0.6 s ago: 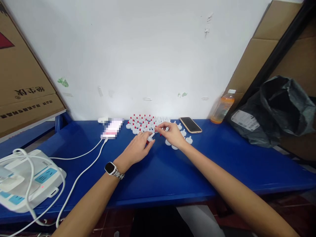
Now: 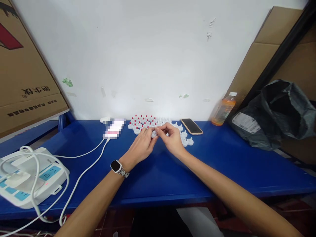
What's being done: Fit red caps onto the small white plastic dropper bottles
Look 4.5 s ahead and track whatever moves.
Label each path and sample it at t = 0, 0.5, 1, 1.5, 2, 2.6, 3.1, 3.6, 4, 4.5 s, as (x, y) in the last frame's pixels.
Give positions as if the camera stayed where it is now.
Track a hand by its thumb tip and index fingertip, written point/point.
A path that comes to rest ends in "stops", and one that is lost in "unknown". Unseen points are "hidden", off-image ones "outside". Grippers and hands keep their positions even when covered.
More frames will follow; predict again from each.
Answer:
white plastic dropper top: hidden hidden hidden hidden (152, 124) (150, 130) (154, 138) (155, 139) (155, 138) (160, 138)
small red cap: hidden hidden hidden hidden (163, 125) (158, 127) (156, 131) (156, 131) (157, 131) (159, 132)
left hand: (158, 137)/(158, 132) (153, 137)/(153, 131) (154, 139)/(154, 136) (151, 135)/(151, 133) (155, 123)/(154, 124) (151, 129)/(152, 133) (159, 139)/(157, 133) (159, 140)/(158, 128) (160, 139)/(159, 129) (155, 136)/(154, 132)
right hand: (156, 128)/(158, 132) (160, 130)/(160, 130) (158, 131)/(159, 127) (161, 133)/(163, 134) (165, 124)/(164, 125) (158, 128)/(160, 130) (156, 129)/(158, 133) (155, 130)/(159, 135) (156, 131)/(160, 135) (160, 133)/(160, 133)

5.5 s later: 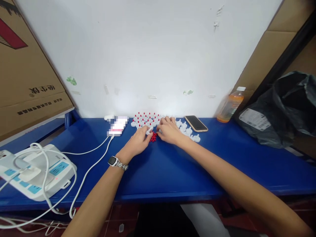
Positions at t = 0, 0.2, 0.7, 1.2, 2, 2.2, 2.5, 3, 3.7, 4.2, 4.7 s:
white plastic dropper top: (149, 131) (150, 132) (153, 132) (153, 131) (152, 128) (154, 124) (154, 127) hidden hidden hidden hidden
white plastic dropper top: hidden hidden hidden hidden hidden hidden hidden hidden (153, 128) (146, 131) (148, 130)
small red cap: hidden (157, 132) (157, 126) (157, 126) (154, 123) (157, 119) (155, 123) hidden hidden hidden hidden
small red cap: hidden hidden hidden hidden hidden hidden hidden hidden hidden (155, 138) (160, 128)
left hand: (153, 133)/(151, 134) (154, 134)/(152, 135) (157, 135)/(155, 136) (159, 132)/(157, 134) (157, 131)/(156, 125) (154, 131)/(147, 118) (147, 130)/(147, 127) (155, 133)/(156, 133) (156, 132)/(155, 126) (150, 132)/(150, 130) (152, 132)/(152, 128)
right hand: (158, 132)/(159, 132) (157, 131)/(159, 132) (154, 124)/(156, 129) (158, 124)/(158, 127) (155, 124)/(156, 129) (156, 120)/(157, 121) (156, 124)/(156, 126) (164, 120)/(162, 121) (156, 123)/(155, 126) (155, 140)/(156, 140) (160, 130)/(161, 130)

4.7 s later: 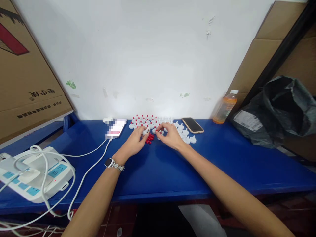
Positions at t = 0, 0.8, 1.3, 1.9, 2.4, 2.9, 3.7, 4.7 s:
white plastic dropper top: (146, 132) (153, 133) (151, 132) (155, 132) (157, 129) (157, 130) hidden hidden
white plastic dropper top: hidden hidden hidden hidden hidden hidden (143, 130) (153, 134)
small red cap: (157, 130) (156, 129) (153, 127) (154, 128) (157, 123) hidden hidden hidden
left hand: (149, 134)/(149, 130) (155, 136)/(156, 132) (154, 135)/(152, 121) (146, 130)/(148, 127) (147, 130)/(148, 132) (151, 132)/(151, 134) (147, 133)/(146, 129) (156, 139)/(155, 128)
right hand: (157, 132)/(157, 132) (156, 127)/(157, 132) (154, 126)/(155, 133) (156, 129)/(155, 131) (158, 124)/(157, 128) (165, 124)/(163, 125) (153, 130)/(153, 131) (155, 130)/(156, 131)

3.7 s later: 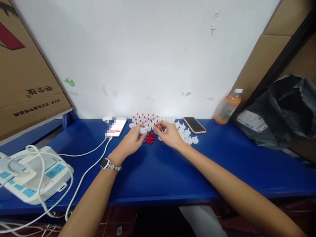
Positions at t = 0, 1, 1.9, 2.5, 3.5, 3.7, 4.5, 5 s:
white plastic dropper top: (144, 130) (153, 134) (156, 127) (158, 129) hidden hidden hidden hidden
white plastic dropper top: hidden hidden hidden hidden hidden hidden (159, 138) (144, 132)
left hand: (148, 133)/(147, 129) (157, 139)/(156, 128) (152, 133)/(146, 118) (150, 131)/(149, 126) (161, 138)/(163, 136) (162, 138)/(165, 136) (162, 145)/(160, 136) (148, 134)/(148, 131)
right hand: (154, 130)/(154, 131) (157, 130)/(158, 131) (157, 124)/(160, 126) (159, 126)/(159, 127) (175, 132)/(175, 134) (167, 133)/(166, 136) (160, 134)/(160, 133) (153, 142)/(155, 141)

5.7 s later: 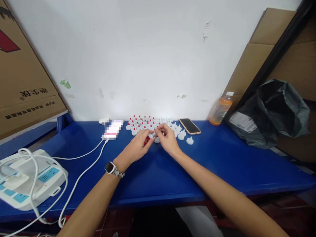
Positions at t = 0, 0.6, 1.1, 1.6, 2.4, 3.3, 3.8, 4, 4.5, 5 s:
white plastic dropper top: hidden hidden hidden hidden hidden hidden hidden hidden (164, 135) (139, 131)
small red cap: (157, 128) (156, 130) (154, 130) (154, 130) (154, 132) (150, 126) (151, 127) (151, 127) hidden hidden
left hand: (155, 139)/(155, 135) (154, 138)/(154, 134) (152, 137)/(153, 133) (153, 137)/(154, 134) (155, 138)/(155, 139) (143, 132)/(141, 128) (144, 133)/(143, 131) (145, 133)/(144, 132) (151, 136)/(150, 134) (142, 134)/(141, 129)
right hand: (156, 130)/(157, 131) (157, 129)/(158, 132) (155, 129)/(155, 132) (155, 130)/(155, 132) (155, 130)/(157, 133) (151, 127)/(151, 128) (152, 128)/(151, 129) (151, 128)/(151, 128) (166, 132)/(166, 134) (147, 129)/(148, 132)

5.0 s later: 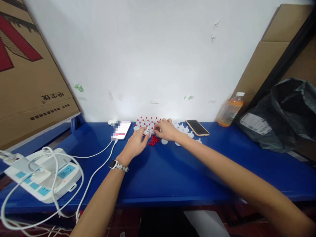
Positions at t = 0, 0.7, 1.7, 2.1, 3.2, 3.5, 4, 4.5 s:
white plastic dropper top: (147, 132) (153, 133) (156, 135) (161, 139) hidden hidden hidden hidden
white plastic dropper top: hidden hidden hidden hidden (162, 135) (147, 133) (149, 134) (157, 136)
small red cap: (155, 129) (157, 128) (158, 129) (163, 134) hidden hidden hidden hidden
small red cap: hidden hidden hidden hidden hidden hidden (156, 138) (160, 129)
left hand: (149, 134)/(148, 129) (155, 136)/(156, 132) (159, 137)/(159, 138) (157, 135)/(155, 129) (165, 141)/(163, 131) (149, 133)/(150, 132) (152, 136)/(151, 133) (160, 139)/(160, 135)
right hand: (154, 129)/(155, 132) (157, 128)/(157, 128) (158, 129)/(160, 133) (163, 137)/(164, 136) (166, 131)/(169, 131) (159, 137)/(158, 136) (156, 139)/(157, 140) (160, 128)/(161, 130)

